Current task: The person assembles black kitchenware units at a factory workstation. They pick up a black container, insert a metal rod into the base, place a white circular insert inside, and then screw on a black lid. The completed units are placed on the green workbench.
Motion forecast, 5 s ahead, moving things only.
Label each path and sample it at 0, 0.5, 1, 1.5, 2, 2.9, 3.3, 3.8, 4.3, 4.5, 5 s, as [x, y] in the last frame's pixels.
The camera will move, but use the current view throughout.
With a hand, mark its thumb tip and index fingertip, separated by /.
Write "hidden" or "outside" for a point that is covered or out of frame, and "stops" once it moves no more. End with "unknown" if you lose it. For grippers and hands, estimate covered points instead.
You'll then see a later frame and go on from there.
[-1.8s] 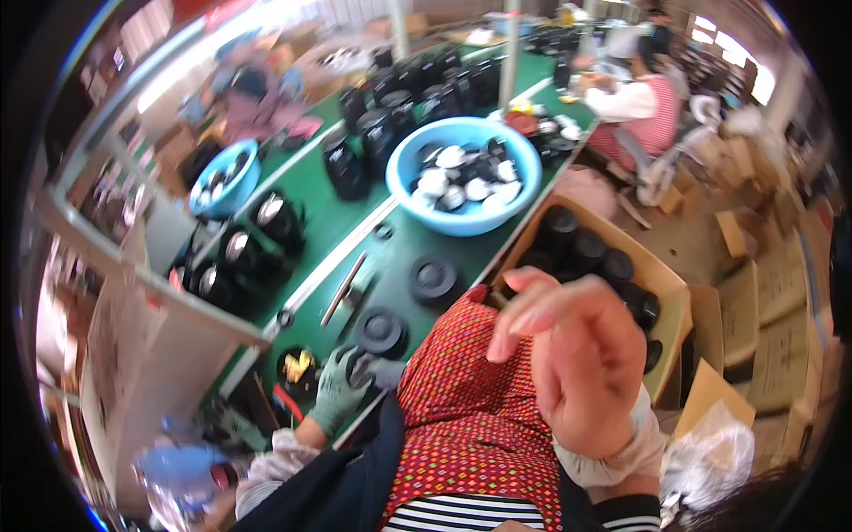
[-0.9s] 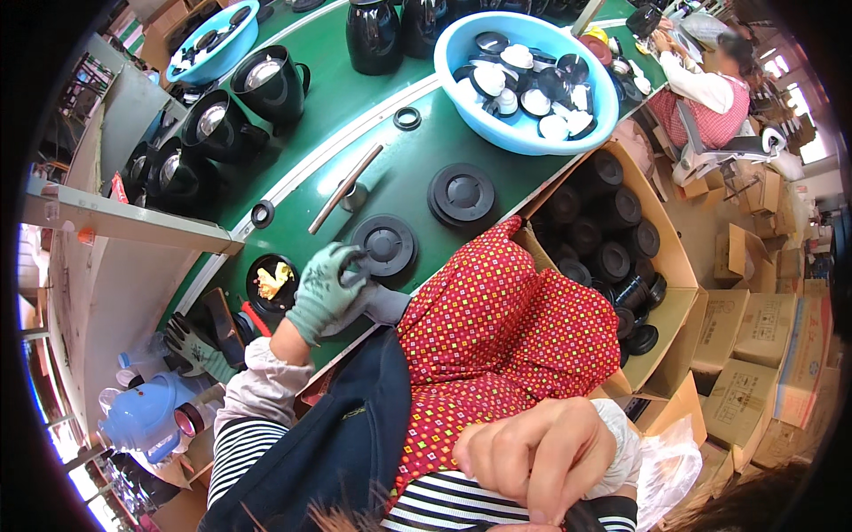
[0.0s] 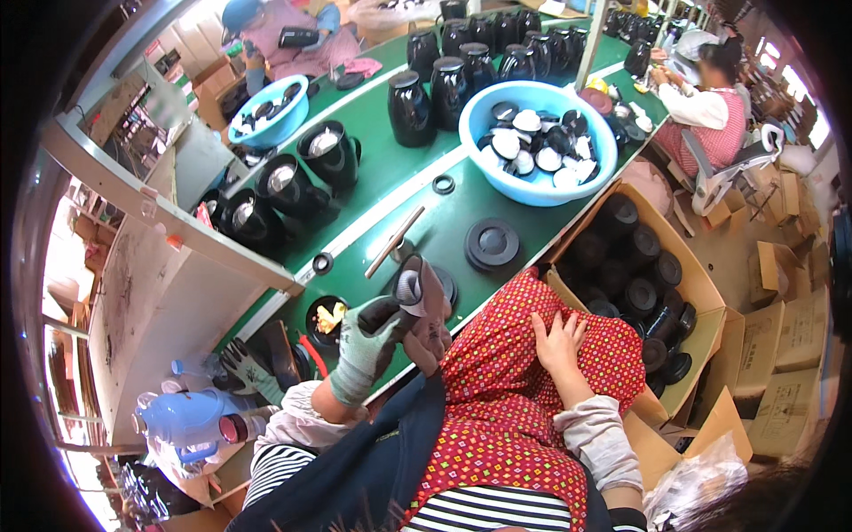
black thermos jug: [330, 154] [330, 154] [330, 154] [330, 154] [330, 154] [330, 154] [330, 154] [340, 141] [373, 143] [446, 199] [528, 328]
left hand: [408, 313]/[410, 307] [529, 342]/[527, 292] [567, 295]/[563, 304] [572, 316]/[563, 304] [577, 349]/[585, 321] [558, 365]/[564, 345] [549, 362]/[557, 342] [354, 164]/[339, 138] [378, 182]/[383, 161] [426, 271]/[444, 245] [453, 319]/[463, 287]
right hand: [532, 320]/[559, 310] [545, 311]/[557, 317] [590, 326]/[586, 318] [593, 317]/[577, 303] [597, 293]/[595, 285] [548, 212]/[517, 205] [515, 208]/[514, 195] [523, 262]/[519, 249] [500, 250]/[499, 220] [477, 216]/[491, 193] [592, 338]/[569, 308]

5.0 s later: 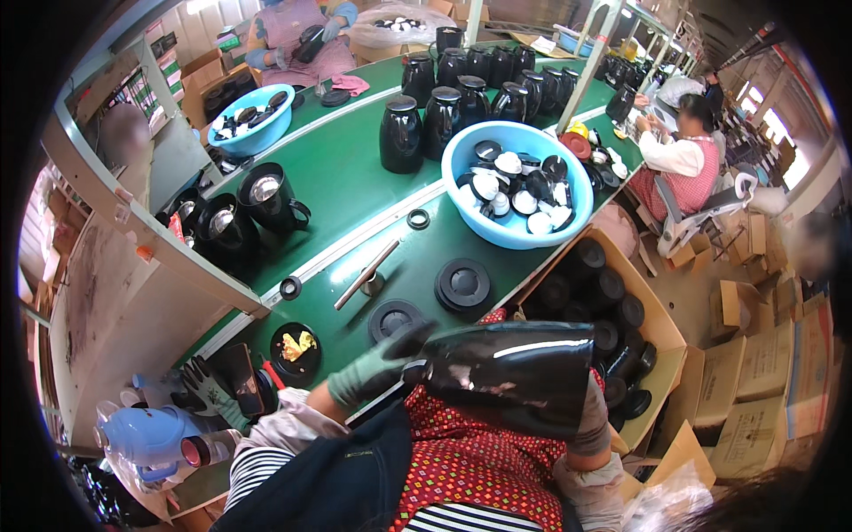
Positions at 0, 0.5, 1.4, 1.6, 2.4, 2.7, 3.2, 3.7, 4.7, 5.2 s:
black thermos jug: [506, 376] [403, 383] [448, 358] [464, 375] [504, 385] [521, 395] [519, 389] [502, 413] [502, 352] [518, 355]
round black base cap: [465, 282] [465, 282] [513, 349] [533, 372] [562, 399] [560, 398] [563, 394] [540, 429] [538, 360] hidden
left hand: [427, 359]/[437, 327] [391, 367]/[411, 361] [454, 368]/[475, 342] [456, 378]/[475, 356] [442, 369]/[455, 332] [460, 373]/[485, 314] [458, 354]/[468, 295] [510, 437]/[538, 402] [471, 326]/[480, 300] [462, 394]/[516, 354]
right hand: [564, 386]/[541, 356] [455, 320]/[464, 277] [500, 390]/[517, 313] [523, 423]/[533, 333] [581, 438]/[577, 342] [581, 357]/[534, 345] [594, 361]/[558, 332] [527, 493]/[522, 441] [526, 396]/[568, 339] [520, 398]/[525, 358]

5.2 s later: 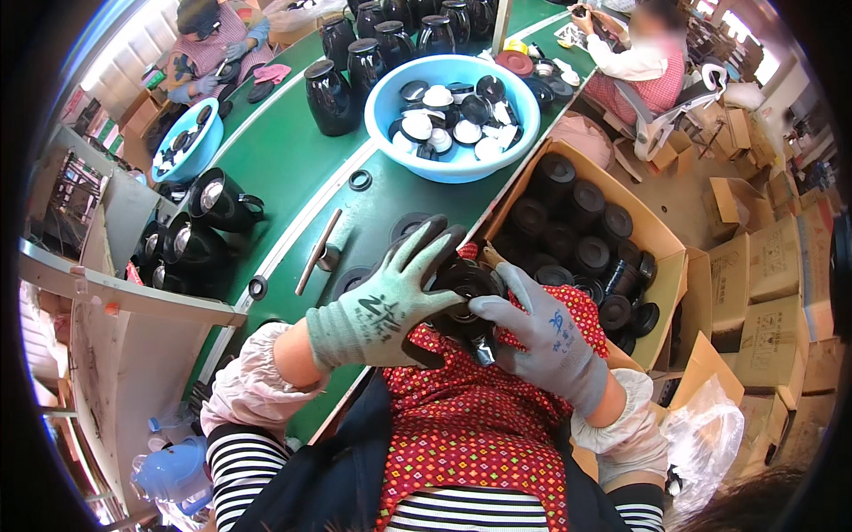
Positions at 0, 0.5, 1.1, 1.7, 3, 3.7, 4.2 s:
black thermos jug: [463, 301] [472, 306] [526, 326] [505, 343] hidden [503, 348] [503, 348]
round black base cap: hidden hidden [572, 277] [516, 290] hidden [521, 292] [530, 279]
metal T-handle wrench: [321, 253] [321, 253] [321, 253] [362, 238] hidden [529, 259] [539, 245]
left hand: [425, 353]/[469, 298] [452, 352]/[473, 316] [411, 350]/[387, 285] [354, 262]/[349, 230] [607, 308]/[608, 269] [483, 276]/[494, 264] [507, 266]/[528, 232]
right hand: [487, 345]/[473, 302] [488, 343]/[477, 309] [575, 279]/[572, 269] [537, 299]/[523, 274] [505, 278]/[508, 265] [540, 277]/[538, 250] [554, 277]/[550, 265]

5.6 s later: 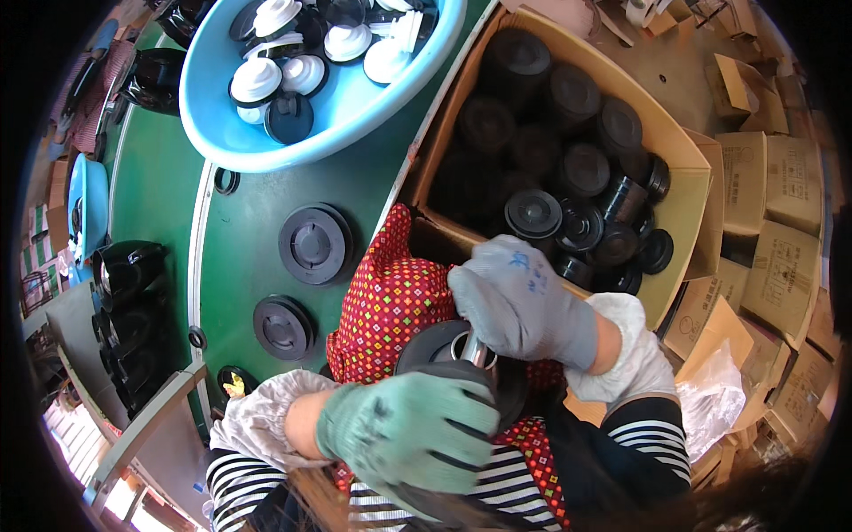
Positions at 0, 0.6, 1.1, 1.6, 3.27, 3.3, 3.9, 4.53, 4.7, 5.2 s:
black thermos jug: [459, 372] [459, 372] [459, 372] [459, 372] [302, 322] [307, 321] [344, 387] [369, 418] [361, 419] [348, 441]
round black base cap: [455, 358] [430, 360] [472, 396] [469, 381] hidden hidden hidden hidden hidden hidden
metal T-handle wrench: [473, 347] [483, 346] [491, 345] [481, 302] [223, 302] stops
black and white screw lid: hidden hidden hidden hidden [283, 79] [290, 76] [348, 530] [438, 530] outside [434, 508]
left hand: [451, 505]/[458, 479] [496, 414]/[531, 339] [445, 394]/[470, 314] [447, 313]/[474, 252] [279, 393]/[265, 374] [283, 393]/[267, 374] [386, 452]/[367, 435] [432, 462]/[423, 450] [429, 460]/[419, 446] [428, 468]/[415, 456]
right hand: [458, 317]/[446, 289] [498, 378]/[476, 337] [458, 400]/[483, 340] [482, 353]/[516, 264] [301, 99]/[270, 75] [304, 99]/[277, 71] [414, 438]/[404, 394] [489, 458]/[483, 401] [475, 486]/[503, 413] [464, 461]/[492, 360]

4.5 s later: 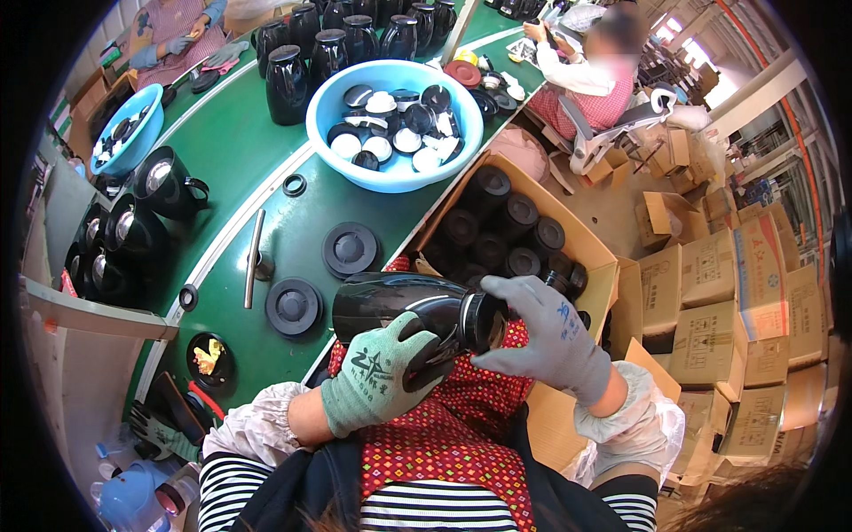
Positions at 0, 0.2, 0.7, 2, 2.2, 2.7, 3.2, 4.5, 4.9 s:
black thermos jug: [403, 314] [400, 310] [397, 309] [395, 303] [398, 303] [380, 252] [247, 110] [256, 111] [256, 111]
black thermos jug: [168, 184] [168, 184] [168, 184] [168, 184] [168, 184] [168, 184] [168, 184] [258, 205] [379, 336]
black and white screw lid: [483, 323] [479, 313] [478, 311] [472, 319] [473, 307] [402, 215] [240, 85] [247, 80] [247, 80]
left hand: [438, 373]/[440, 343] [437, 369]/[438, 339] [439, 367]/[438, 337] [428, 362]/[436, 324] [434, 349]/[432, 309] [386, 316]/[378, 272] [257, 124]/[249, 121] [275, 272]/[257, 239] [280, 313]/[247, 274]
right hand: [485, 358]/[489, 277] [483, 362]/[506, 258] [473, 341]/[488, 271] [478, 361]/[465, 282] [461, 339]/[460, 269] [460, 240]/[459, 201] [361, 309]/[363, 273] [344, 241]/[315, 215] [430, 332]/[415, 282]

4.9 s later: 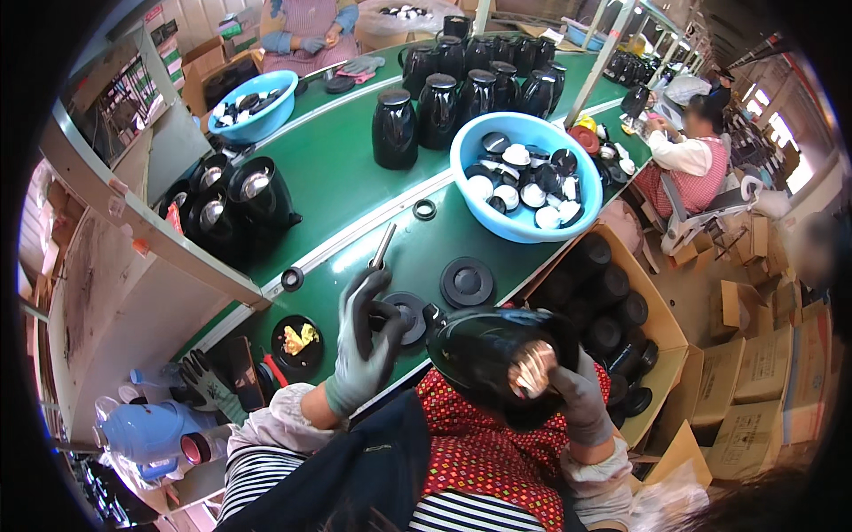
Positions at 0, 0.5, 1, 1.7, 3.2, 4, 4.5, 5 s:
black thermos jug: [503, 362] [434, 383] [410, 339] [482, 376] [531, 393] [512, 362] [519, 390] [505, 353]
round black base cap: [467, 283] [467, 283] [467, 275] [548, 377] [572, 401] [565, 378] [585, 402] [532, 363]
left hand: [403, 321]/[381, 278] [431, 387]/[451, 381] [405, 351]/[410, 325] [459, 379]/[478, 356] [475, 369]/[488, 339] [448, 326]/[452, 304] [479, 384]/[498, 355] [472, 320]/[470, 291]
right hand: [545, 368]/[533, 324] [470, 316]/[445, 290] [454, 295]/[472, 254] [527, 423]/[547, 336] [588, 346]/[536, 348] [585, 358]/[563, 328] [552, 435]/[577, 371] [502, 397]/[542, 334]

